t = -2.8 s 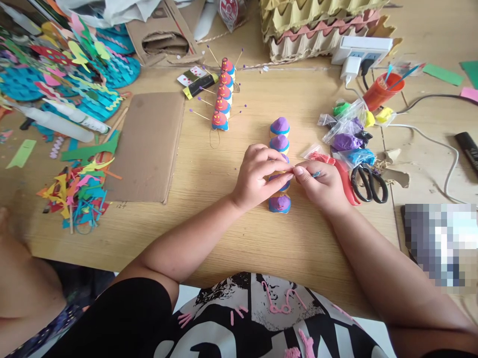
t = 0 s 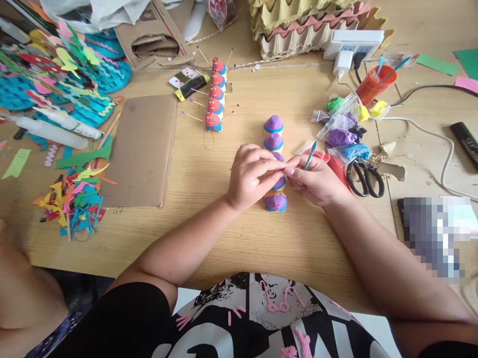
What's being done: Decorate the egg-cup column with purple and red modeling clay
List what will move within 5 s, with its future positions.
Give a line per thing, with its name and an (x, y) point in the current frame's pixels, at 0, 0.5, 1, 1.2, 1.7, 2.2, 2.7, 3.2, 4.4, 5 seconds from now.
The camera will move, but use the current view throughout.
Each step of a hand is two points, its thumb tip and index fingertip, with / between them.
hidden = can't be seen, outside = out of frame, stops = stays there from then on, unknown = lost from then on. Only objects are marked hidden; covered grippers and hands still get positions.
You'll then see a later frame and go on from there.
blue sculpting tool: (310, 156) (317, 150) (310, 158) (309, 159) (308, 159) (315, 155) (320, 154) (322, 153) (317, 152) (319, 149)
left hand: (283, 168)/(285, 165) (280, 164)/(283, 161) (285, 168)/(283, 165) (284, 167)/(282, 167) (283, 165)/(281, 168) (280, 163)/(281, 161) (279, 162)/(281, 160) (282, 165)/(282, 163) (277, 159)/(279, 159) (274, 157)/(278, 157)
right hand: (285, 169)/(287, 173) (294, 154)/(292, 166) (286, 160)/(294, 178) (285, 162)/(294, 179) (284, 162)/(291, 179) (290, 159)/(288, 168) (294, 157)/(292, 166) (296, 153)/(295, 170) (289, 159)/(293, 166) (290, 160)/(292, 162)

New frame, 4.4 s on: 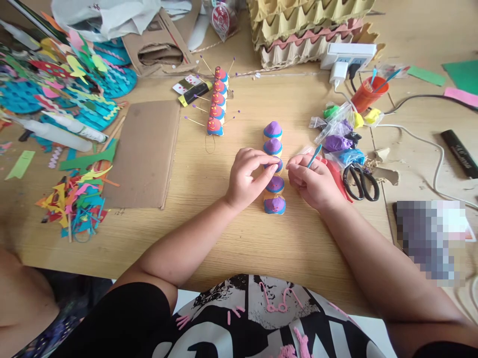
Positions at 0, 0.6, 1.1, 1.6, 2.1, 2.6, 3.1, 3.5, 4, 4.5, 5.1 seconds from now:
blue sculpting tool: (314, 157) (315, 155) (317, 156) (314, 157) (311, 160) (307, 186) (300, 190) (302, 188) (307, 189) (297, 186) (295, 186)
left hand: (276, 163)/(278, 163) (273, 161)/(277, 162) (270, 158)/(273, 149) (265, 153)/(266, 141) (268, 157)/(271, 150) (272, 181)/(272, 177) (280, 186)/(277, 183) (278, 184)/(275, 183) (277, 185)/(275, 185) (266, 180)/(264, 178) (267, 185)/(262, 179)
right hand: (287, 163)/(291, 170) (288, 164)/(290, 166) (293, 161)/(296, 169) (288, 166)/(291, 166) (291, 160)/(290, 171) (287, 187)/(287, 191) (280, 192)/(284, 196) (285, 189)/(283, 194) (277, 193)/(282, 191) (270, 188)/(279, 192) (271, 186)/(278, 193)

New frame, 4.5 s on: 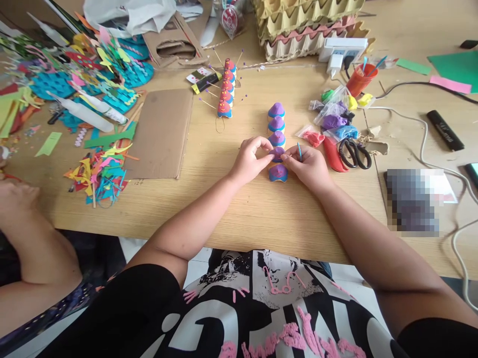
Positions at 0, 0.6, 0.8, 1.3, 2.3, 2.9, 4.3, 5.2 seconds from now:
blue sculpting tool: (300, 152) (297, 154) (297, 153) (296, 153) (297, 150) (300, 146) (315, 132) (307, 147)
left hand: (271, 153)/(270, 151) (272, 159)/(268, 152) (272, 159)/(268, 152) (272, 158)/(268, 152) (272, 158)/(268, 152) (272, 158)/(267, 152) (275, 159)/(268, 153) (285, 158)/(282, 154)
right hand: (276, 154)/(283, 161) (276, 155)/(282, 162) (276, 155)/(282, 162) (274, 156)/(283, 162) (273, 154)/(286, 160) (276, 157)/(289, 156) (299, 132)/(303, 146) (306, 138)/(289, 145)

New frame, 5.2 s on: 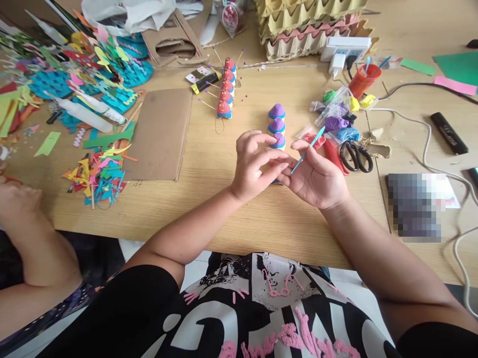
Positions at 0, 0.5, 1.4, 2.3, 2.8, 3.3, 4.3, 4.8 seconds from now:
blue sculpting tool: (307, 151) (317, 149) (303, 146) (312, 149) (308, 151) (313, 151) stops
purple and blue egg-cup column: (278, 142) (278, 142) (278, 142) (280, 157) stops
left hand: (285, 161)/(282, 157) (284, 164)/(279, 165) (269, 153)/(273, 144) (273, 153)/(275, 162) (273, 156)/(273, 159) (274, 156)/(278, 155) (276, 156)/(282, 154) (285, 161)/(286, 159)
right hand: (306, 142)/(289, 148) (308, 144)/(296, 148) (292, 152)/(294, 158) (290, 154)/(296, 160) (286, 154)/(291, 161) (290, 152)/(295, 163) (292, 151)/(293, 159) (300, 147)/(295, 171)

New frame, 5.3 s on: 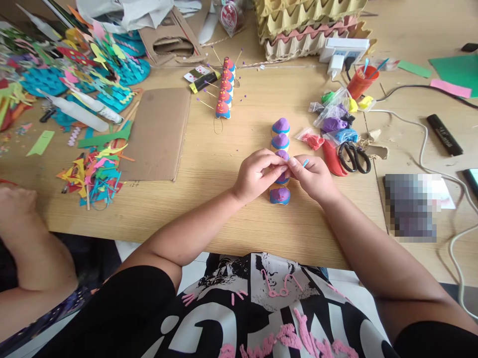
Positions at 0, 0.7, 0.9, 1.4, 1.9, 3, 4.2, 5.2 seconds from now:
blue sculpting tool: (305, 164) (310, 165) (314, 167) (319, 157) (316, 157) (311, 158) stops
left hand: (286, 165)/(286, 166) (286, 161)/(283, 164) (286, 161)/(284, 165) (279, 156)/(283, 157) (283, 162)/(284, 159) stops
right hand: (288, 157)/(286, 176) (280, 166)/(280, 159) (283, 164)/(283, 162) (297, 151)/(298, 162) (292, 155)/(292, 163) (286, 162)/(289, 166) (290, 159)/(289, 167) (287, 162)/(288, 165)

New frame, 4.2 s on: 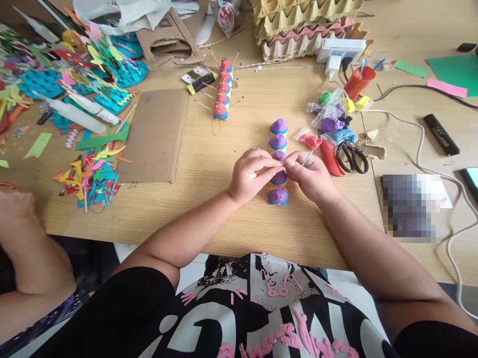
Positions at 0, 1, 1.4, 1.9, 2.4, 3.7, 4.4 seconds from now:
blue sculpting tool: (307, 159) (308, 159) (307, 159) (307, 158) (318, 152) (320, 148) (316, 156)
left hand: (282, 167)/(281, 167) (282, 166)/(283, 163) (282, 165)/(282, 164) (282, 164)/(282, 164) (273, 155)/(275, 146) (272, 152)/(272, 145) (271, 150)/(272, 145)
right hand: (287, 160)/(287, 168) (284, 163)/(286, 166) (284, 163)/(285, 166) (284, 163)/(285, 165) (296, 149)/(298, 165) (300, 141)/(300, 159) (295, 148)/(293, 164)

